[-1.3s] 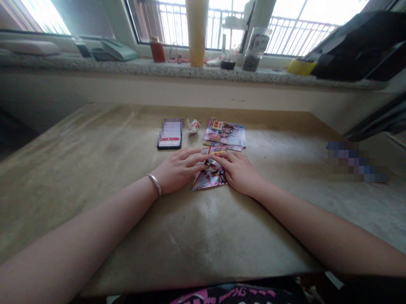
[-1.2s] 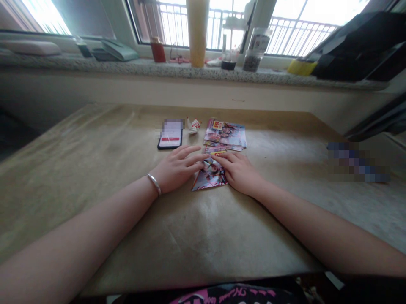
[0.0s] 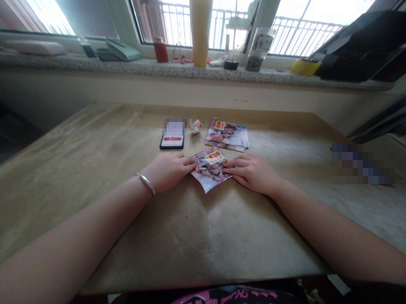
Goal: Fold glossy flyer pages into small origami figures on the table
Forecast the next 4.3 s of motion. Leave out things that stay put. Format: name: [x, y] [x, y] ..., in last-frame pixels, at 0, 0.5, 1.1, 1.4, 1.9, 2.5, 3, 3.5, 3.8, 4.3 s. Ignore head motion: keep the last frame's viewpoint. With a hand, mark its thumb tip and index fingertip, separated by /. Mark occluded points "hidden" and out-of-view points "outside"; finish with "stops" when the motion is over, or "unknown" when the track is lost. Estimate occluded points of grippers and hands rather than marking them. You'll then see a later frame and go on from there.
folded glossy flyer sheet: [209, 168] [210, 161] [210, 161] [210, 161] [210, 160] [208, 160] stops
left hand: [187, 171]/[198, 167] [189, 166]/[187, 170] [194, 165]/[187, 165] [188, 167]/[186, 166] [185, 167]/[184, 166] [180, 157]/[182, 160] [190, 168]/[198, 166] [198, 181]/[205, 175] [198, 182]/[205, 180] [202, 193]/[201, 182]
right hand: [230, 175]/[222, 173] [231, 168]/[231, 170] [227, 168]/[235, 169] [233, 169]/[236, 171] [236, 166]/[236, 166] [235, 168]/[234, 172] [232, 168]/[230, 170] [224, 177]/[216, 175] [223, 176]/[217, 177] [220, 176]/[214, 178]

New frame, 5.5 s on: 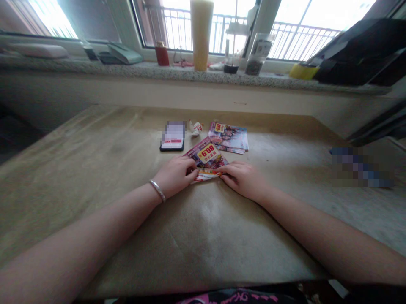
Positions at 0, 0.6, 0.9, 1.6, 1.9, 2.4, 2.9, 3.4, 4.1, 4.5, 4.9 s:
left hand: [199, 171]/[193, 175] [197, 169]/[193, 172] [196, 170]/[195, 167] [194, 168]/[195, 162] [198, 172]/[198, 174] [199, 174]/[200, 169] [198, 175]/[199, 170] [201, 176]/[200, 170] [201, 172]/[202, 170] stops

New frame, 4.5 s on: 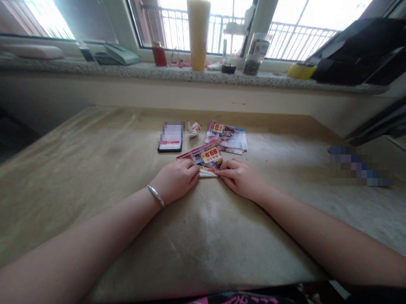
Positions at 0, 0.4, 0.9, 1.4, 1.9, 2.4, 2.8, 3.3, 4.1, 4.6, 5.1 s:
left hand: [200, 175]/[200, 171] [201, 175]/[202, 170] [203, 180]/[205, 171] [206, 188]/[209, 173] [206, 192]/[212, 176] [206, 192]/[211, 177] [206, 192]/[213, 176] [206, 191]/[212, 175] [206, 191]/[212, 176] [206, 194]/[215, 178] [204, 190]/[215, 178]
right hand: [221, 176]/[213, 175] [221, 177]/[213, 175] [220, 177]/[216, 176] [220, 178]/[215, 177] [221, 177]/[214, 178] [227, 177]/[220, 180] [234, 177]/[228, 179] [244, 176]/[236, 180] [240, 176]/[230, 176] [231, 178]/[219, 179] [231, 178]/[218, 179]

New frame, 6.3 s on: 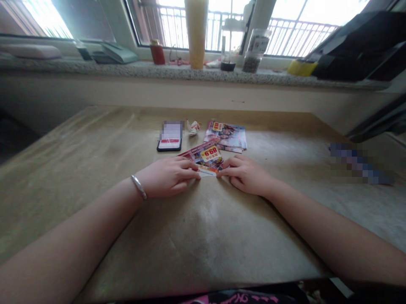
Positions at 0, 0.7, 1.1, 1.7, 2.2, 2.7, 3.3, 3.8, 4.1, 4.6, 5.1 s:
folded glossy flyer sheet: [205, 160] [204, 161] [204, 161] [204, 161] [210, 160] [212, 159] [212, 161] [212, 161] [213, 164] [216, 175] [211, 167]
left hand: [189, 181]/[202, 180] [183, 177]/[198, 180] [177, 175]/[193, 182] [172, 175]/[185, 183] [188, 185]/[207, 179] [192, 185]/[206, 180] [185, 178]/[194, 182] [188, 179]/[195, 179] [196, 187]/[204, 174] [197, 184]/[203, 177] [197, 179]/[205, 160]
right hand: [232, 176]/[217, 178] [232, 176]/[217, 178] [232, 176]/[218, 178] [232, 176]/[218, 178] [227, 179]/[216, 178] [226, 178]/[214, 178] [239, 177]/[231, 182] [245, 170]/[244, 177] [243, 164]/[234, 164] [233, 168]/[226, 170] [234, 168]/[223, 167]

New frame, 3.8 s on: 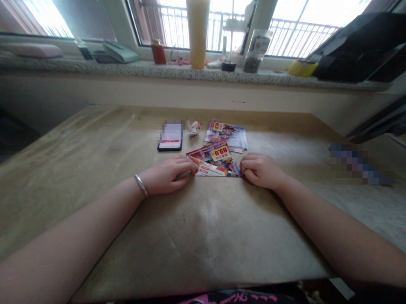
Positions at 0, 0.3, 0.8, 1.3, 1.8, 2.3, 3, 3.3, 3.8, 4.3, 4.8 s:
folded glossy flyer sheet: [213, 161] [213, 164] [217, 174] [212, 166] [213, 159] [219, 164] [227, 166] [228, 166] [229, 168] [230, 168] [232, 163]
left hand: [189, 179]/[196, 178] [197, 187]/[205, 174] [198, 183]/[204, 177] [198, 179]/[206, 160] [198, 180]/[206, 169] [199, 185]/[206, 169] [199, 190]/[210, 172] [198, 189]/[211, 172] [202, 193]/[213, 177] [202, 196]/[216, 179] [203, 197]/[217, 178]
right hand: [246, 170]/[244, 177] [244, 164]/[235, 164] [234, 168]/[227, 170] [234, 168]/[224, 167] [233, 170]/[223, 160] [229, 180]/[227, 181] [235, 169]/[232, 171] [233, 167]/[234, 170] [235, 169]/[238, 172] [237, 167]/[235, 165] [220, 175]/[222, 176]

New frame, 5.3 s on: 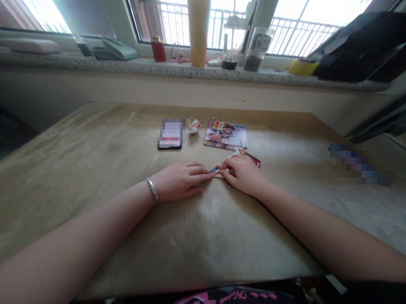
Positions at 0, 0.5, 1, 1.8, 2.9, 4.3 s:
left hand: [202, 189]/[215, 177] [207, 187]/[215, 177] [206, 185]/[215, 177] [205, 184]/[216, 178] [202, 180]/[209, 179] [201, 181]/[212, 176]

